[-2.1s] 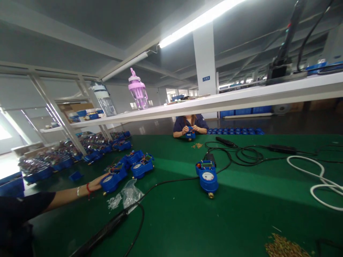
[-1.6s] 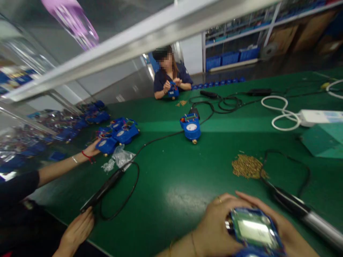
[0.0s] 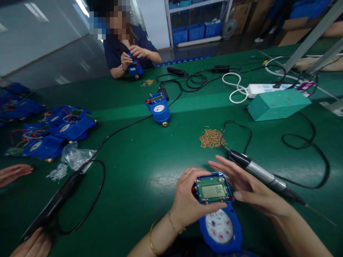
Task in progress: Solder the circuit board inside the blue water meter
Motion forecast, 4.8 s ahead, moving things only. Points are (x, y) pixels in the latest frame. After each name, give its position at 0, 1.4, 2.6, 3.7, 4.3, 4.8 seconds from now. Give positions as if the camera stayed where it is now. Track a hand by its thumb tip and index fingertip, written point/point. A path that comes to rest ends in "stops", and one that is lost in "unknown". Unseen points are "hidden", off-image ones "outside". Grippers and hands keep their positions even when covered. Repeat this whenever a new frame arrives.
blue water meter with LCD circuit board: (218, 210) (221, 210) (226, 212) (220, 213) stops
left hand: (230, 206)/(213, 177) (233, 205)/(216, 176) (239, 206)/(215, 177) (208, 207)/(204, 182) (204, 199)/(206, 194) (227, 211)/(215, 177)
right hand: (234, 191)/(218, 159) (235, 202)/(230, 186) (240, 200)/(237, 181) (228, 199)/(216, 175) (233, 201)/(216, 175) (229, 202)/(212, 176)

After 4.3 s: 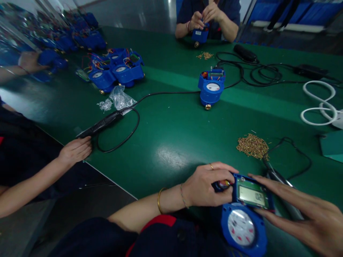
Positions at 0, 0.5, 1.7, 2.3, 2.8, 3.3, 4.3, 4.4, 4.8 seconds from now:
blue water meter with LCD circuit board: (245, 212) (247, 212) (244, 207) (240, 208) (242, 208) (242, 207) stops
left hand: (234, 191)/(236, 189) (257, 215)/(256, 180) (249, 206)/(247, 176) (247, 207)/(248, 177) (247, 207)/(248, 178) (245, 206)/(248, 177) (244, 209)/(245, 177) (244, 210)/(245, 177) (247, 211)/(248, 178)
right hand: (263, 211)/(258, 179) (263, 209)/(259, 177) (260, 219)/(269, 204) (264, 210)/(269, 199) (272, 212)/(276, 210) (266, 208)/(257, 207) (282, 150)/(277, 153) (263, 134)/(263, 138) (235, 132)/(238, 130)

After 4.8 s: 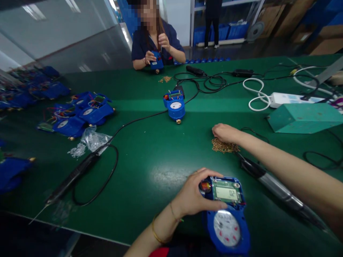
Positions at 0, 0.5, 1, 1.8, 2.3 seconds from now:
blue water meter with LCD circuit board: (226, 211) (227, 212) (226, 211) (235, 213) (237, 214)
left hand: (232, 215)/(224, 181) (232, 215)/(225, 180) (231, 214)/(219, 174) (238, 210)/(223, 172) (242, 210)/(224, 171)
right hand: (209, 137)/(211, 135) (239, 160)/(239, 161) (220, 171)/(223, 171) (219, 184)/(230, 181) (217, 183)/(229, 182)

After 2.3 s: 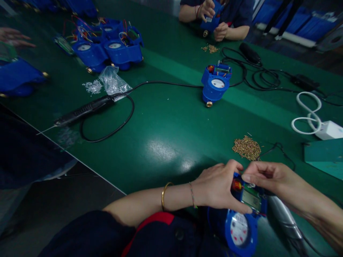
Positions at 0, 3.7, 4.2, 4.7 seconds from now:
blue water meter with LCD circuit board: (244, 214) (234, 209) (234, 208) (230, 206)
left hand: (254, 214)/(245, 172) (237, 210)/(237, 178) (239, 212)/(237, 178) (244, 196)/(239, 176)

